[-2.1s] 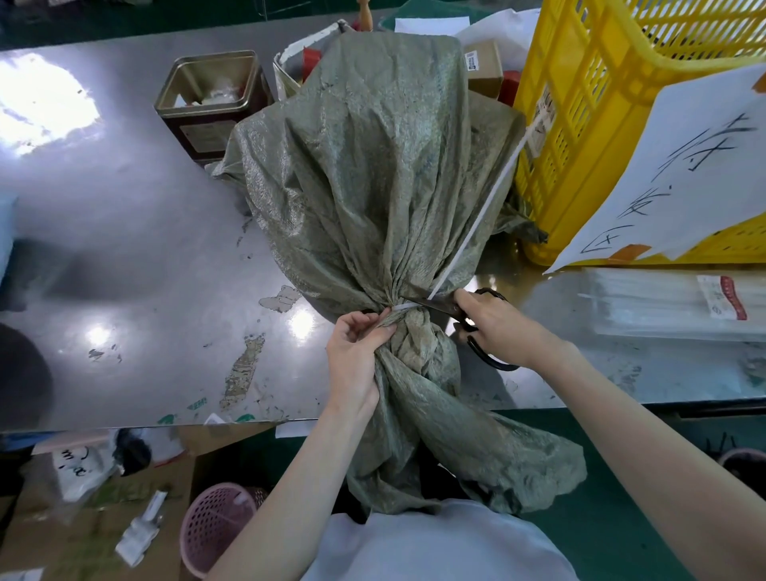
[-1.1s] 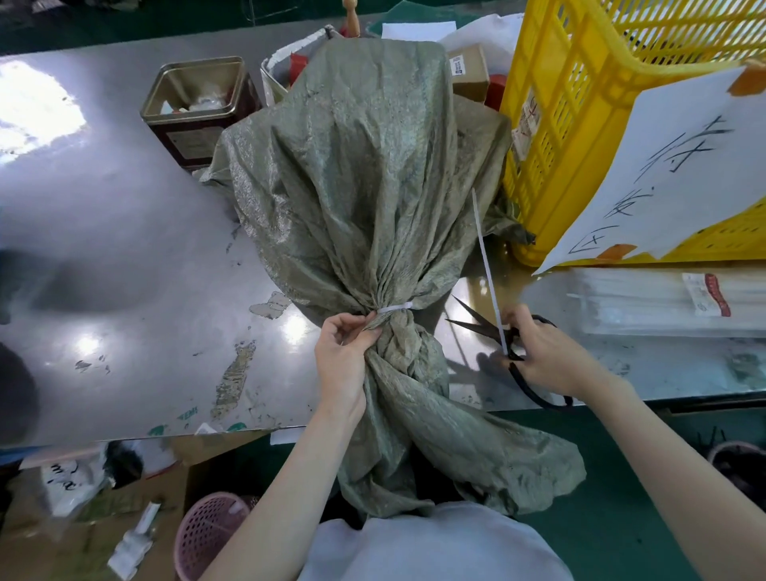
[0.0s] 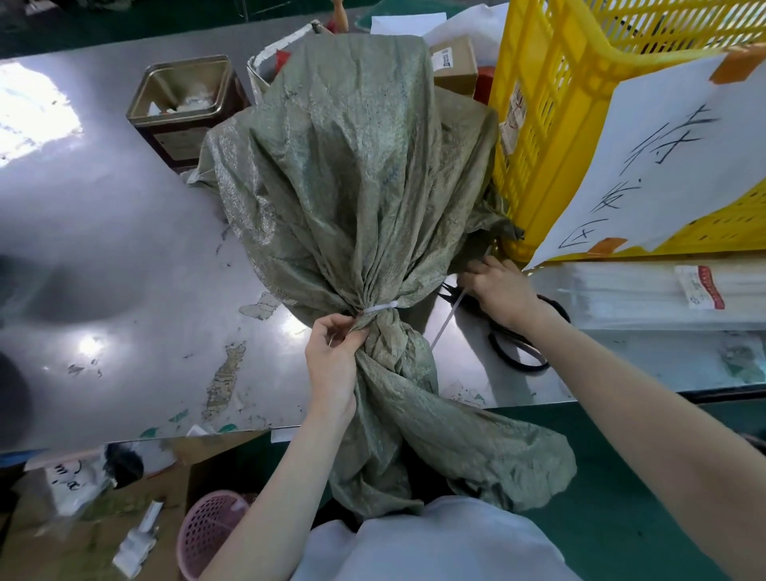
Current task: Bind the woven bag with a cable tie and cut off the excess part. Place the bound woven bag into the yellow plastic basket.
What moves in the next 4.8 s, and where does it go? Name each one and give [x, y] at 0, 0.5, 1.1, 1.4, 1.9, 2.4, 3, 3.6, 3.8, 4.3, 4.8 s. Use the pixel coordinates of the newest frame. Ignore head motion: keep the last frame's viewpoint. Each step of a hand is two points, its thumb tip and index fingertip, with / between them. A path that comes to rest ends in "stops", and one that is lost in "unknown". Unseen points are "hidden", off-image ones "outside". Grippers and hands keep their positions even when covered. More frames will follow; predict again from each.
white cable tie tail: [451, 315] [475, 295] [477, 335] [305, 431] outside outside hidden hidden hidden hidden hidden
left hand: [365, 332]/[353, 322] [360, 335]/[348, 320] [448, 304]/[457, 280] [308, 372]/[307, 373] outside outside outside [165, 483]/[184, 478] [232, 429]/[251, 425] [319, 308]/[329, 290] [313, 318]/[299, 277]
right hand: [476, 285]/[460, 279] [497, 294]/[498, 297] [503, 349]/[508, 359] [390, 404]/[388, 407] [189, 510]/[188, 518] [165, 558]/[166, 567] [190, 546]/[186, 555] [264, 443]/[250, 451] [341, 398]/[329, 399] [461, 276]/[451, 270] [430, 286]/[438, 229]

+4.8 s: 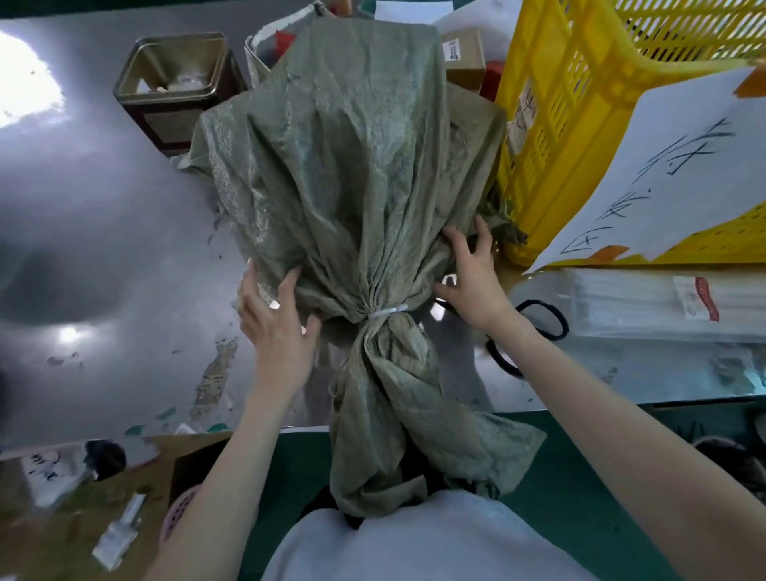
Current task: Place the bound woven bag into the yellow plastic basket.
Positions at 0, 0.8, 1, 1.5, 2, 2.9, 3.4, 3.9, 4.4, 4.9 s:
gray-green woven bag: [361, 225] [360, 213] [360, 211] [369, 181] [351, 96] outside outside outside outside outside
left hand: [310, 317]/[297, 274] [312, 270]/[316, 264] [315, 255]/[314, 246] [311, 219]/[303, 220] [275, 135]/[257, 130] outside outside outside unknown
right hand: [431, 288]/[442, 229] [412, 236]/[406, 197] [408, 223]/[405, 177] [402, 173]/[408, 175] [401, 70]/[401, 35] outside outside unknown

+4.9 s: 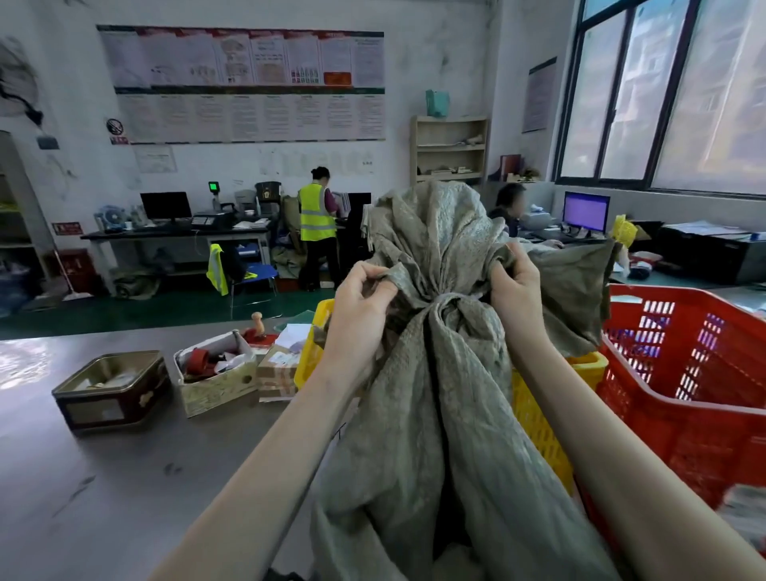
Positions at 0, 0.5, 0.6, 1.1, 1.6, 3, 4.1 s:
gray-green woven bag: [437, 311] [407, 332] [402, 335] [386, 362] [389, 395] [376, 299] [369, 336]
left hand: [390, 280]/[394, 282] [363, 263]/[366, 264] [358, 271]/[361, 272] [342, 303]/[349, 300] [386, 375]/[368, 349] [340, 215]/[342, 205] [325, 314]/[322, 319]
right hand: [489, 266]/[482, 265] [446, 261]/[441, 266] [437, 270]/[433, 275] [423, 305]/[426, 302] [424, 359]/[373, 328] [400, 228]/[407, 221] [367, 343]/[377, 279]

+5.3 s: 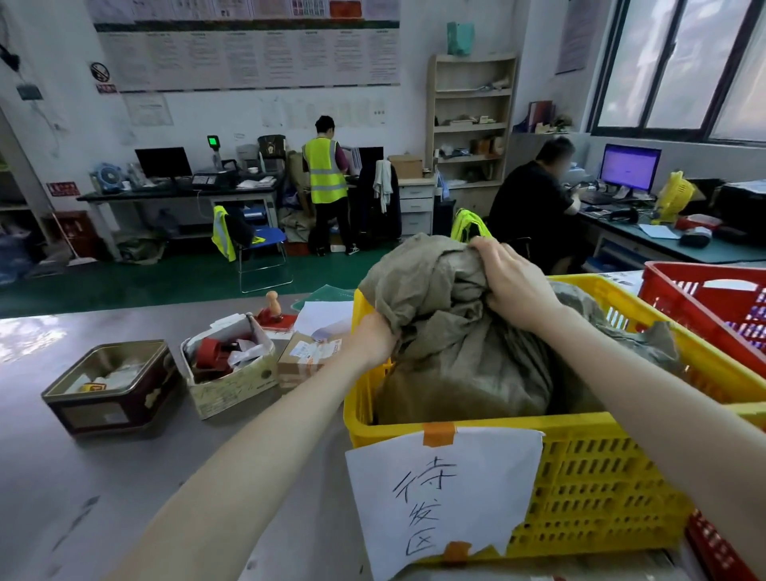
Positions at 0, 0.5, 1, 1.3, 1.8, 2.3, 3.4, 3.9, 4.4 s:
gray-green woven bag: [457, 341] [441, 331] [427, 329] [466, 344] [463, 350] [456, 349] [460, 354] stops
left hand: [393, 325]/[390, 332] [359, 262]/[367, 231] [338, 250]/[345, 225] [413, 310]/[415, 311] [392, 390]/[389, 366] [413, 306]/[390, 257] [381, 349]/[387, 340] [383, 348]/[395, 332] [380, 315]/[395, 310]
right hand: [483, 288]/[470, 246] [453, 311]/[483, 263] [437, 341]/[471, 280] [509, 328]/[512, 301] [487, 323]/[468, 271] [499, 329]/[480, 290] [470, 275]/[474, 256] [495, 306]/[496, 310] [484, 291]/[470, 288]

